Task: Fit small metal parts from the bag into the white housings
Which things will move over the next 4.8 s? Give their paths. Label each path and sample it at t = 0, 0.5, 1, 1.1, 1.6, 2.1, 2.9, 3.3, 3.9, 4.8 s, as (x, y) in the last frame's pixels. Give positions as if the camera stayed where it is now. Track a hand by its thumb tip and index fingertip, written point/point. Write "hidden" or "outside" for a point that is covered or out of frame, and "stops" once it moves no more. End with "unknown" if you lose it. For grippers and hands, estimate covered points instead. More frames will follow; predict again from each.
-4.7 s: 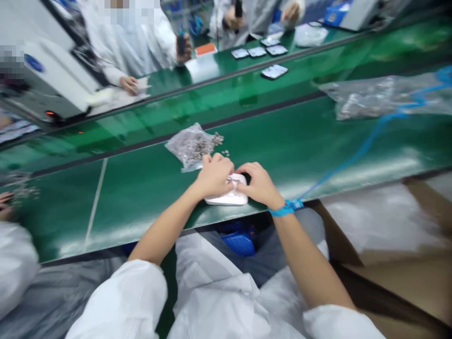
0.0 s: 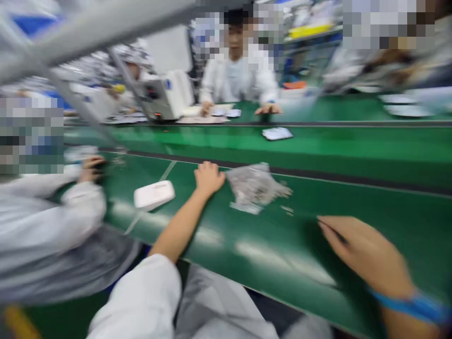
white plastic housing: hidden outside (295, 256) (287, 254) stops
small metal part: hidden hidden hidden hidden (281, 207) (283, 207) (303, 214) (297, 249) stops
left hand: (222, 174)/(214, 173) (223, 170)/(215, 167) (262, 210)/(268, 212) (265, 207)/(268, 210) (278, 208)/(273, 207) (275, 205)/(274, 208) (263, 202)/(261, 210) (275, 208)/(269, 218) (295, 230)/(292, 231) (294, 244)/(288, 239)
right hand: (316, 231)/(315, 227) (415, 279)/outside (323, 257)/(315, 254) (313, 221)/(311, 223) (283, 209)/(280, 208) (285, 209)/(286, 203) (305, 213)/(306, 215) (304, 252)/(299, 253) (300, 250)/(303, 254) (298, 252)/(301, 254)

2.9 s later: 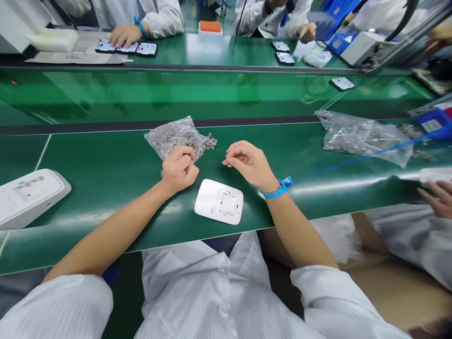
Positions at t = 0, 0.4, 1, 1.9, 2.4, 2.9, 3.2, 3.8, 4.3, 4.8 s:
white plastic housing: (219, 202) (219, 202) (219, 204) (218, 203) (219, 201) (220, 203) (220, 203) (239, 213) stops
small metal part: (225, 162) (225, 194) (225, 193) (225, 195) (227, 194) (229, 194) hidden hidden hidden hidden
left hand: (190, 162)/(190, 171) (201, 165)/(198, 176) (222, 178)/(221, 180) (223, 191)/(219, 187) (222, 191)/(218, 187) (221, 191)/(218, 187) (219, 186)/(217, 187) (238, 209)/(259, 175) (239, 229)/(269, 195) (241, 207)/(256, 173)
right hand: (226, 160)/(228, 162) (230, 194)/(227, 196) (228, 193)/(230, 195) (227, 195)/(229, 196) (234, 202)/(224, 200) (233, 201)/(230, 193) (230, 196)/(228, 191) (239, 189)/(238, 182) (253, 204)/(247, 195) (241, 202)/(243, 201)

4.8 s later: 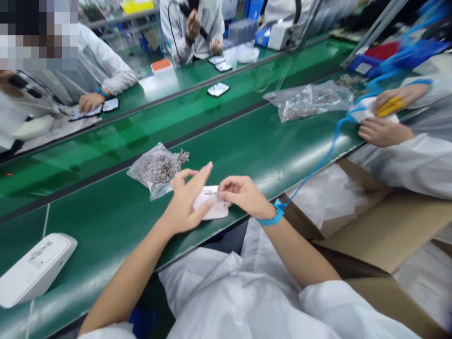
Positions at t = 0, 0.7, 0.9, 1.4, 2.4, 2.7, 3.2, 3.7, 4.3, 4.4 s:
left hand: (213, 200)/(215, 168) (210, 193)/(207, 193) (212, 195)/(206, 195) (213, 193)/(208, 195) stops

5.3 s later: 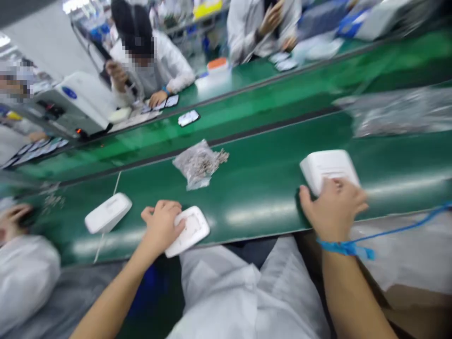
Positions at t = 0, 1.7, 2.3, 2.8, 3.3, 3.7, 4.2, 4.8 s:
white plastic housing: (186, 232) (134, 232) (105, 217) (113, 214) stops
white plastic housing: (330, 174) hidden (238, 213) stops
small metal part: hidden hidden hidden hidden hidden hidden (233, 160) (245, 205)
left hand: (181, 221)/(182, 221) (133, 223)/(133, 219) (111, 203)/(105, 201) (219, 166)/(220, 161) (216, 165)/(216, 169) (216, 167)/(216, 172) (218, 173)/(220, 173) (236, 202)/(235, 201)

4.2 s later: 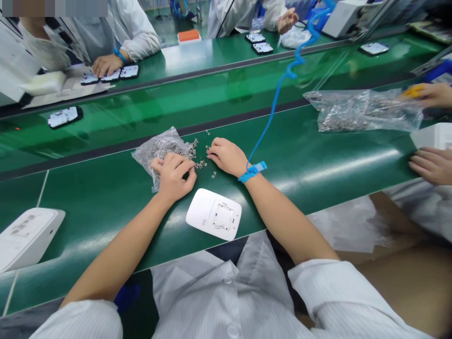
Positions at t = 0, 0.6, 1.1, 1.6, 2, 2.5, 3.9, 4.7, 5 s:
white plastic housing: (213, 214) (213, 218) (213, 220) (215, 220) (217, 220) (217, 221) (201, 215) (204, 215) (205, 216)
small metal part: (208, 153) (222, 207) (219, 209) (217, 209) (220, 211) (220, 211) hidden hidden hidden
left hand: (191, 169)/(194, 169) (212, 203)/(210, 201) (213, 198)/(211, 201) (215, 203)/(209, 207) (215, 207)/(208, 207) (214, 207)/(210, 205) (198, 199)/(194, 204) (200, 197)/(199, 199) (202, 199)/(204, 202)
right hand: (208, 155)/(209, 158) (226, 208)/(225, 212) (223, 209)/(222, 213) (220, 207)/(225, 212) (229, 219)/(220, 217) (229, 218)/(221, 216) (212, 173)/(211, 176) (225, 205)/(221, 208) (218, 208)/(216, 211)

